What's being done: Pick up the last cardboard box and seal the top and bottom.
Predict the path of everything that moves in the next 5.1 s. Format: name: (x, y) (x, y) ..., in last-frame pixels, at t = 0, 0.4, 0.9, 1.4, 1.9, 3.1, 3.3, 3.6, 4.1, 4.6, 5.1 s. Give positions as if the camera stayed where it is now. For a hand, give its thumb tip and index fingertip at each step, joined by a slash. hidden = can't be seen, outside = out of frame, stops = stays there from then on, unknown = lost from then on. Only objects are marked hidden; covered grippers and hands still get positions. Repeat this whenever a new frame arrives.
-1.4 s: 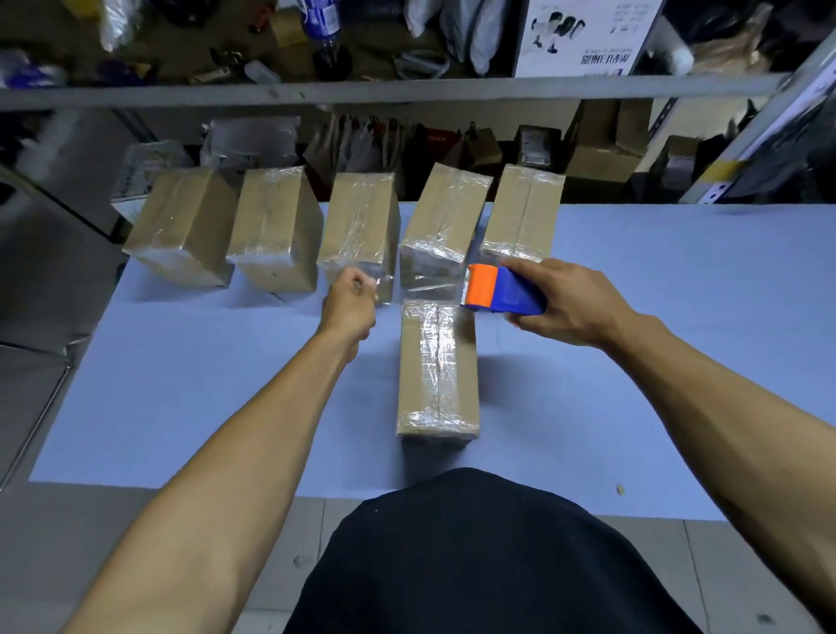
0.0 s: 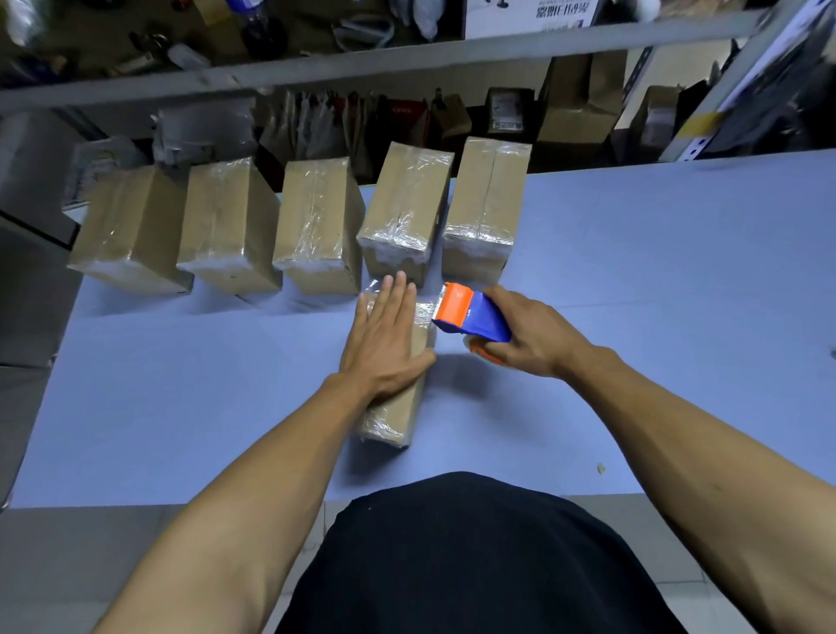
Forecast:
taped cardboard box: (396, 370) (401, 374) (395, 374) (381, 372) (371, 386) (324, 334) (326, 336) (327, 338) (368, 378) (376, 374) (485, 311)
orange and blue tape dispenser: (473, 316) (492, 326) (458, 314) (464, 319) (490, 339) stops
left hand: (430, 347)/(410, 281) (427, 350)/(412, 284) (437, 347)/(406, 285) (368, 310)/(349, 292) (354, 313)/(355, 320) (320, 293)/(315, 263) (315, 289)/(303, 269) (325, 293)/(315, 270) (371, 331)/(371, 325) (375, 345)/(381, 335) (489, 271)/(499, 260)
right hand: (475, 340)/(481, 309) (496, 345)/(499, 287) (453, 330)/(470, 284) (463, 324)/(463, 317) (415, 310)/(414, 317) (351, 290)/(343, 281) (349, 283)/(349, 272) (362, 285)/(350, 279) (393, 309)/(395, 324) (403, 340)/(391, 333) (531, 280)/(513, 264)

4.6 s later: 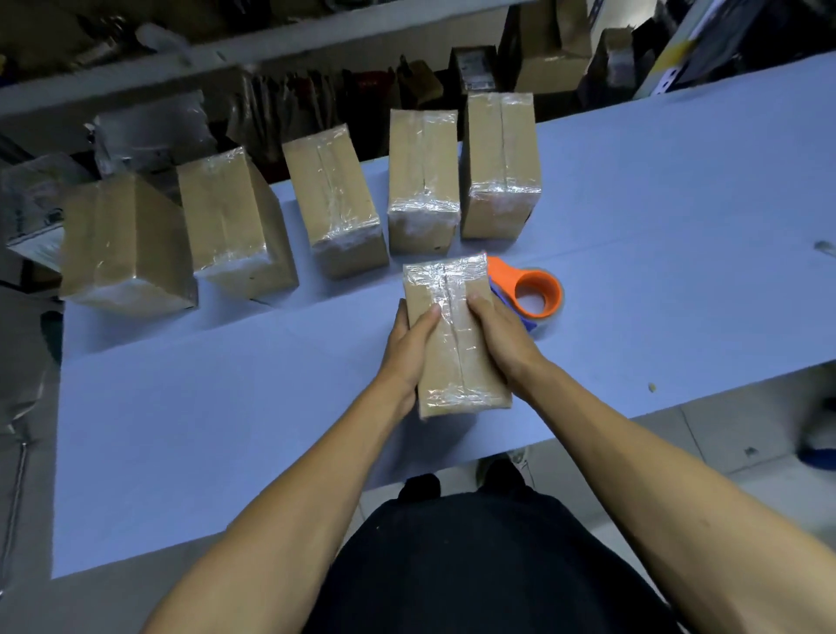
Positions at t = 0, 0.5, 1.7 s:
taped cardboard box: (456, 336) (581, 243) (582, 140)
left hand: (440, 311)/(440, 301) (566, 208)/(564, 198) (575, 108)/(549, 116)
right hand: (470, 299)/(451, 297) (617, 206)/(589, 196) (598, 118)/(595, 117)

